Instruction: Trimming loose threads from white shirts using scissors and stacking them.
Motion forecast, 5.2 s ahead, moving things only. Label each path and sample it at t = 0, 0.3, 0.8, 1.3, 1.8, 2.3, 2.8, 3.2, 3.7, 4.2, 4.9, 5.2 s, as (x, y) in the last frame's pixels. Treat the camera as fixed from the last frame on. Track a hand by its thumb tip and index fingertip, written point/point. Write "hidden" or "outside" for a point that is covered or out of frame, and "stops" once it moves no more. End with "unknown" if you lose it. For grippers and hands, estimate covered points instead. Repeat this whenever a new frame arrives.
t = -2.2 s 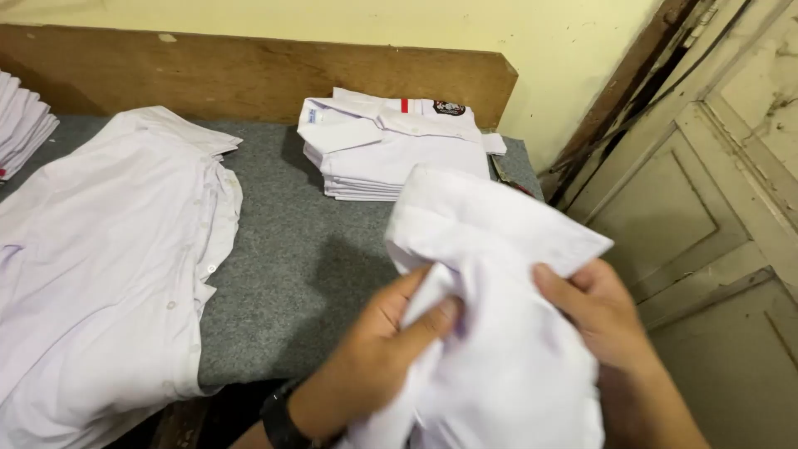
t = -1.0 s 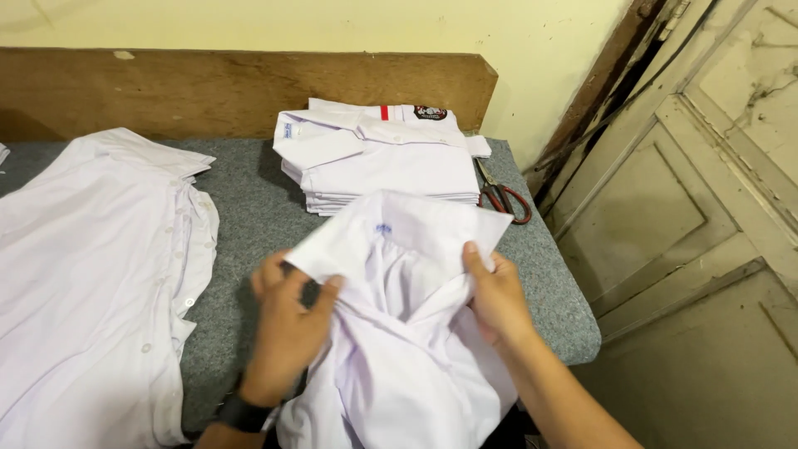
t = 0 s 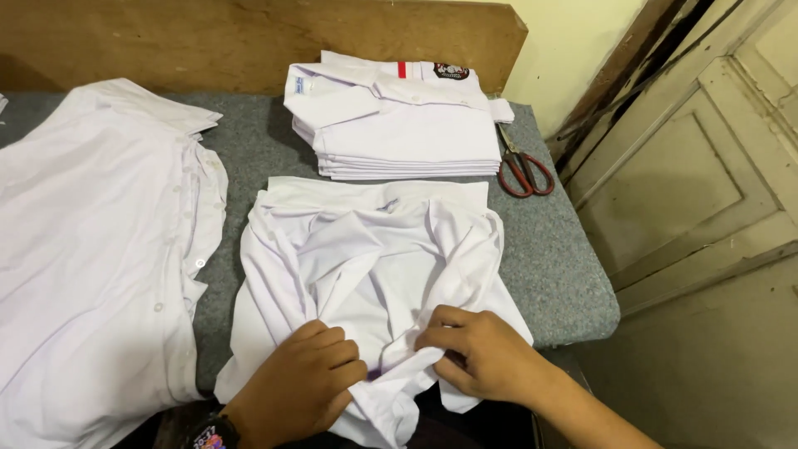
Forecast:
white collared shirt: (374, 293) (370, 319) (373, 313) (391, 320) (344, 301) (343, 299) (347, 303) (316, 248) (324, 248) (323, 236) (329, 235) (323, 245)
red-handled scissors: (517, 162) (517, 162) (517, 162) (517, 162) (517, 162) (517, 162) (517, 162) (517, 162) (511, 159) (519, 222) (470, 248) (482, 257)
left hand: (348, 393)/(343, 385) (198, 368)/(200, 380) (343, 311)/(340, 257) (400, 286)/(378, 260) (486, 333)/(471, 253) (486, 337)/(469, 253) (467, 282)/(466, 287) (449, 217)/(446, 219) (426, 233)/(425, 235) (441, 227)/(429, 237) (428, 237)/(430, 249) (425, 268)/(430, 263)
right hand: (434, 359)/(417, 350) (571, 299)/(535, 302) (422, 344)/(426, 272) (490, 301)/(519, 249) (486, 293)/(483, 276) (496, 275)/(496, 279) (481, 291)/(497, 253) (442, 224)/(440, 201) (510, 183)/(523, 160) (503, 238)/(518, 222) (440, 273)/(475, 248) (472, 295)/(483, 254)

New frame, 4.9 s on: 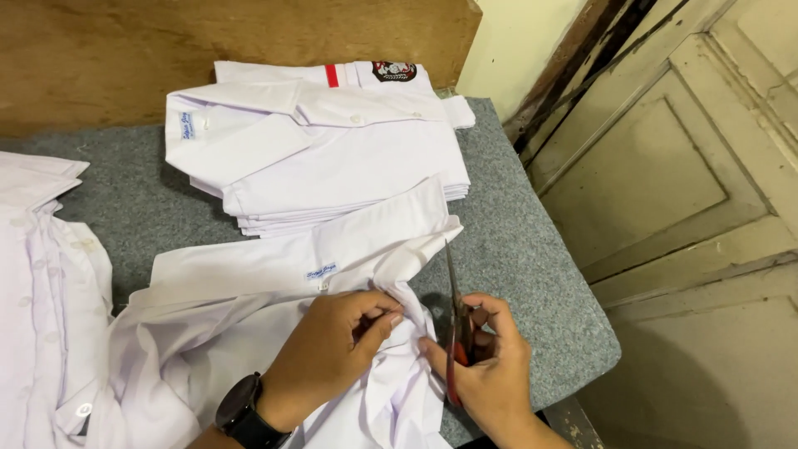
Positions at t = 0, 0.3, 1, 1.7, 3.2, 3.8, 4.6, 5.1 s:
white collared shirt: (268, 337) (263, 342) (268, 341) (268, 347) (262, 350) (262, 351) (264, 350) (268, 345)
red-handled scissors: (458, 327) (480, 356) (488, 367) (482, 362) (478, 351) (478, 350) (513, 348) (517, 356)
left hand: (402, 315)/(406, 323) (402, 346)/(407, 333) (396, 318)/(401, 320) stops
right hand: (420, 344)/(458, 306) (466, 379)/(472, 327) (493, 384)/(482, 342) (483, 385)/(476, 340) (496, 368)/(474, 329) (501, 367)/(474, 329) (525, 367)/(509, 327) (525, 370)/(508, 336)

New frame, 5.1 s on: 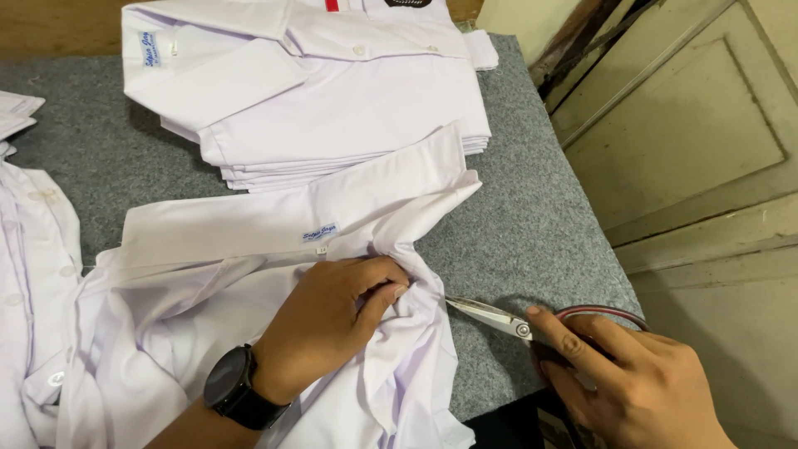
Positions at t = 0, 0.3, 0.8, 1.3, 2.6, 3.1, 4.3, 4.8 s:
white collared shirt: (256, 318) (250, 320) (254, 318) (248, 308) (245, 310) (246, 305) (242, 308) (256, 316)
red-handled scissors: (539, 335) (512, 331) (508, 316) (484, 295) (475, 295) (470, 291) (516, 320) (556, 292)
left hand: (401, 284)/(400, 301) (398, 284)/(405, 293) (385, 288)/(418, 292) (399, 275)/(425, 276) (408, 274)/(427, 276) (406, 273)/(426, 272) (397, 269)/(409, 273) (417, 279)/(424, 285)
right hand: (544, 348)/(529, 313) (523, 353)/(502, 311) (518, 341)/(497, 296) (498, 320)/(474, 277) (491, 316)/(464, 275) (485, 312)/(462, 272) (525, 344)/(499, 296) (570, 329)/(556, 270)

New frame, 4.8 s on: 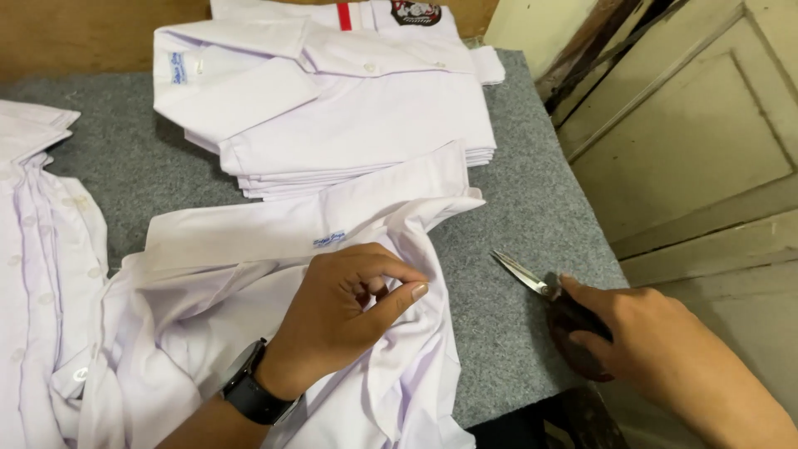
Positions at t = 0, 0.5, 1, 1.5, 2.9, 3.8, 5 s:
white collared shirt: (268, 318) (267, 313) (309, 339) (255, 341) (251, 303) (256, 304) (271, 299)
red-handled scissors: (561, 303) (577, 308) (577, 308) (577, 308) (577, 308) (577, 308) (572, 297)
left hand: (422, 286)/(428, 292) (430, 304)/(435, 302) (336, 299)/(288, 224) (115, 245)/(106, 231) (414, 316)/(400, 240) (414, 313)/(409, 273) (398, 279)/(398, 279)
right hand: (575, 340)/(562, 281) (455, 293)/(455, 291) (446, 269)/(451, 249) (430, 304)/(428, 254) (407, 289)/(400, 276) (408, 269)/(431, 288) (589, 327)/(579, 276)

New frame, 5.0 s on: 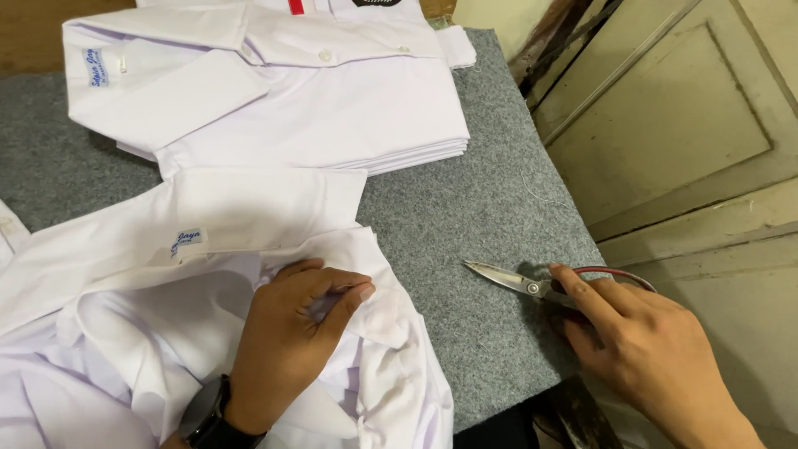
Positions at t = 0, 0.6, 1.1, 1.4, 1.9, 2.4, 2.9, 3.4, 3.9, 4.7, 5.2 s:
white collared shirt: (224, 324) (204, 334) (205, 336) (205, 337) (203, 338) (197, 334) (200, 337) (180, 338) (196, 337) (210, 335) (251, 340)
red-handled scissors: (551, 293) (518, 293) (468, 281) (456, 277) (438, 271) (431, 276) (426, 275) (486, 239) (415, 264) (493, 261) (494, 263)
left hand: (367, 289)/(368, 288) (356, 278)/(361, 279) (349, 275)/(353, 282) (349, 275)/(352, 279) (346, 271)/(349, 281) (346, 267)/(350, 289) (352, 267)/(347, 290) (343, 263)/(350, 271) (375, 297)/(382, 283) (389, 381)/(391, 339) (193, 328)/(203, 329)
right hand: (570, 320)/(557, 270) (525, 325)/(511, 260) (483, 312)/(457, 248) (473, 305)/(444, 243) (466, 298)/(425, 242) (465, 301)/(418, 247) (455, 298)/(415, 248) (458, 270)/(471, 230) (379, 297)/(392, 264) (506, 297)/(499, 224) (370, 305)/(347, 288)

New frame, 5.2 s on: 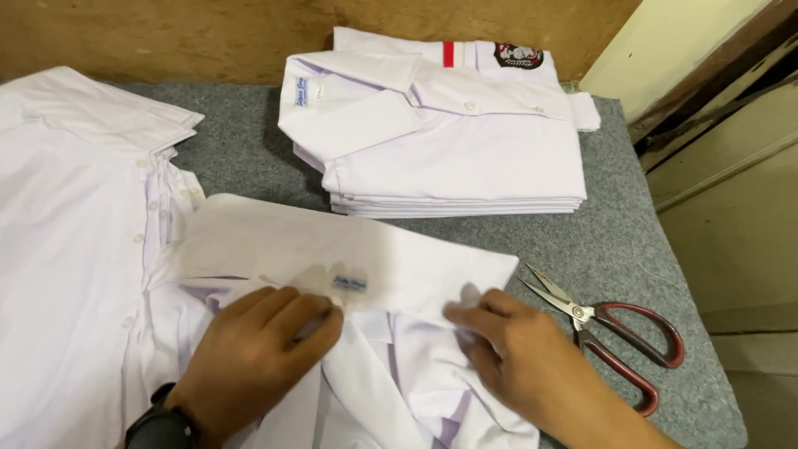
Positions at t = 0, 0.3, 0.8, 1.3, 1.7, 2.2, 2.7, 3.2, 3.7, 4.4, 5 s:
white collared shirt: (355, 337) (388, 363) (369, 368) (375, 368) (375, 373) (373, 369) (371, 388) (366, 380) stops
red-handled scissors: (601, 327) (601, 327) (601, 327) (601, 327) (601, 327) (599, 329) (632, 338) (531, 374) (491, 351) (478, 345) (467, 341)
left hand: (323, 313)/(333, 316) (373, 389)/(362, 367) (385, 339)/(388, 320) (387, 333)/(394, 321) (381, 332)/(391, 327) (357, 328)/(373, 343) (357, 323)/(369, 353) (362, 319)/(370, 342) (365, 315)/(373, 338) (365, 316)/(371, 342) (371, 316)/(378, 338)
right hand: (463, 335)/(444, 313) (476, 368)/(468, 337) (386, 335)/(379, 320) (394, 320)/(395, 324) (437, 301)/(426, 300) (642, 372)/(649, 327) (650, 394)/(641, 317) (540, 416)/(518, 349) (503, 391)/(477, 327) (489, 381)/(466, 322) (476, 378)/(455, 318)

